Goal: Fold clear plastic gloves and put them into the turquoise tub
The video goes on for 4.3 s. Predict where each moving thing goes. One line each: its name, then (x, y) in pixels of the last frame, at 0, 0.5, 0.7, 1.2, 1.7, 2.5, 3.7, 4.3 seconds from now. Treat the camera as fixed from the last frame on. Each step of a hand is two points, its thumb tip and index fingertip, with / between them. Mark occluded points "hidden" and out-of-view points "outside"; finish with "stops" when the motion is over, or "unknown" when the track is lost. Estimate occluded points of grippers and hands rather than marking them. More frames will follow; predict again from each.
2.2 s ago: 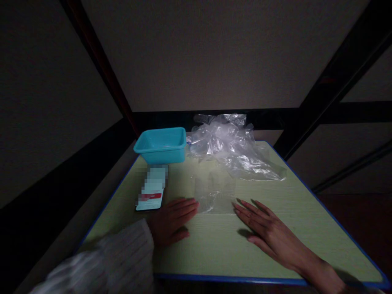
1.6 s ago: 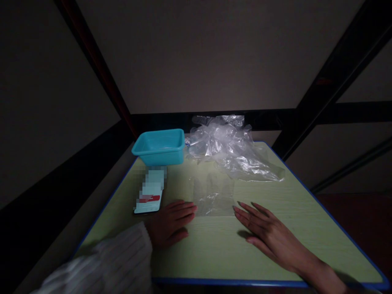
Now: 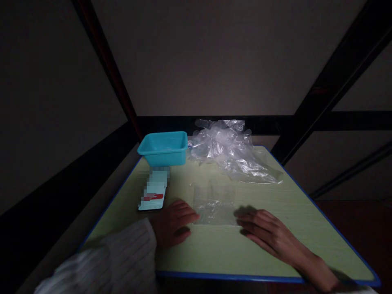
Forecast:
clear plastic glove: (214, 202) (213, 202) (213, 202) (212, 200) (213, 200) (214, 199) (216, 231) (215, 228)
left hand: (191, 230)/(200, 221) (196, 226)/(201, 222) (196, 227)/(203, 217) (195, 225)/(196, 226) (189, 227)/(191, 232) (193, 216)/(196, 222) (192, 201)/(192, 205) (190, 199)/(196, 195)
right hand: (247, 235)/(238, 227) (241, 226)/(231, 226) (240, 227)/(233, 226) (239, 221)/(235, 224) (239, 222)/(235, 224) (243, 219)/(237, 220) (232, 204)/(235, 207) (233, 198)/(231, 200)

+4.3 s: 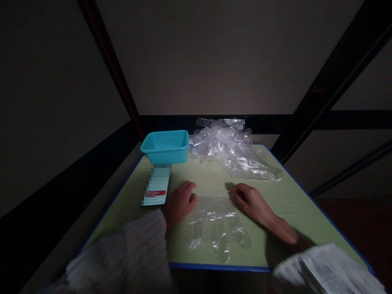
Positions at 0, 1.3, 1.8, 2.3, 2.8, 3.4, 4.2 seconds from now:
clear plastic glove: (216, 223) (216, 222) (216, 222) (216, 222) (214, 219) (210, 217) (209, 216)
left hand: (192, 195)/(197, 192) (209, 233)/(220, 210) (210, 233)/(218, 202) (194, 197)/(200, 186) (196, 196)/(202, 184) (199, 199)/(205, 183) (191, 188)/(196, 175)
right hand: (234, 195)/(231, 196) (225, 235)/(214, 200) (228, 230)/(216, 194) (240, 198)/(226, 188) (239, 200)/(226, 191) (237, 206)/(226, 201) (236, 212)/(207, 188)

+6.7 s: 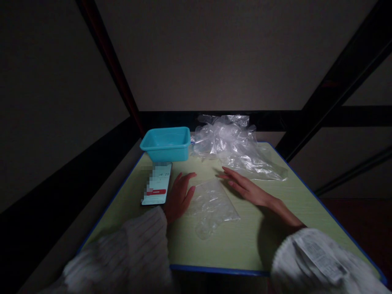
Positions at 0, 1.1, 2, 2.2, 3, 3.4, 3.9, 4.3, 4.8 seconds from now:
clear plastic glove: (212, 207) (212, 207) (212, 207) (212, 206) (214, 201) (216, 199) (216, 199) (214, 199) (215, 196)
left hand: (192, 187)/(197, 177) (190, 185)/(195, 183) (190, 185)/(195, 185) (190, 185)/(195, 185) (198, 197)/(207, 199) (198, 197)/(207, 195) (198, 200)/(208, 201) (199, 199)/(207, 201) (199, 203)/(207, 201)
right hand: (228, 183)/(220, 167) (224, 185)/(215, 171) (217, 177)/(217, 181) (220, 177)/(220, 181) (237, 203)/(234, 207) (236, 206)/(230, 207) (238, 220)/(240, 226) (234, 215)/(240, 223) (239, 214)/(241, 221)

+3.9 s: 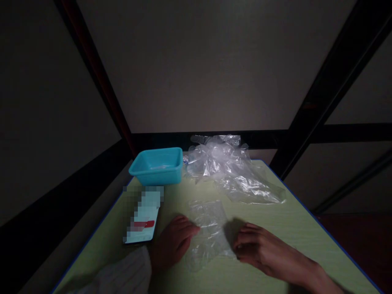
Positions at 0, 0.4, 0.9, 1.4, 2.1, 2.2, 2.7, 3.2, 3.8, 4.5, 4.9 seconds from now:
clear plastic glove: (209, 234) (208, 233) (209, 229) (209, 228) (209, 232) (208, 232) (209, 223) (208, 220) (210, 217) stops
left hand: (190, 234)/(201, 234) (192, 233)/(201, 234) (192, 237)/(200, 234) (188, 237)/(201, 232) (188, 235)/(200, 234) (187, 232)/(199, 232) (182, 221)/(189, 223) (180, 225)/(189, 221) (177, 225)/(187, 209) (185, 221)/(186, 203) (184, 223)/(186, 201)
right hand: (236, 259)/(240, 267) (232, 252)/(240, 262) (237, 251)/(240, 259) (240, 249)/(232, 249) (229, 238)/(218, 232) (230, 238)/(218, 232) (234, 240)/(222, 236) (235, 236)/(225, 237) (232, 217)/(243, 231) (232, 214)/(227, 201) (232, 215)/(227, 200)

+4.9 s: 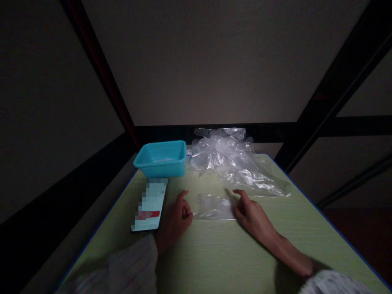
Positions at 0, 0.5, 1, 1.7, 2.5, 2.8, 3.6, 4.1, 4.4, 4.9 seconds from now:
left hand: (189, 214)/(190, 194) (189, 211)/(189, 196) (192, 218)/(198, 205) (239, 230)/(235, 205) (243, 238)/(240, 210) (245, 239)/(240, 210) (224, 231)/(228, 206) (229, 225)/(227, 202) stops
right hand: (236, 207)/(231, 193) (230, 213)/(221, 200) (248, 211)/(233, 197) (254, 213)/(236, 200) (250, 210)/(236, 200) (252, 213)/(237, 202) (239, 214)/(225, 197) (230, 221)/(222, 201) stops

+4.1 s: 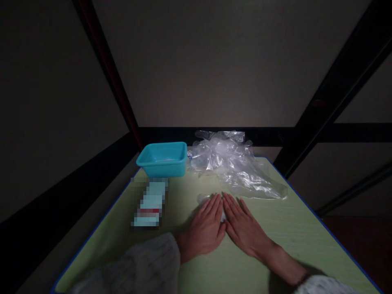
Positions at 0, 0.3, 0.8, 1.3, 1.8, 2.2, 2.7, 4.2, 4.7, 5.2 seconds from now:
left hand: (225, 224)/(224, 202) (226, 223)/(226, 202) (225, 223)/(225, 203) (224, 222)/(222, 201) (216, 220)/(215, 200) (205, 216)/(207, 197) (199, 218)/(196, 195) (205, 221)/(211, 226) (206, 221)/(209, 226) (209, 222)/(212, 227)
right hand: (227, 221)/(220, 201) (227, 220)/(219, 201) (226, 221)/(220, 201) (224, 220)/(219, 201) (224, 220)/(221, 201) (224, 220)/(220, 200) (224, 220)/(221, 200) (235, 224)/(237, 229) (235, 217)/(239, 228) (233, 224)/(236, 234)

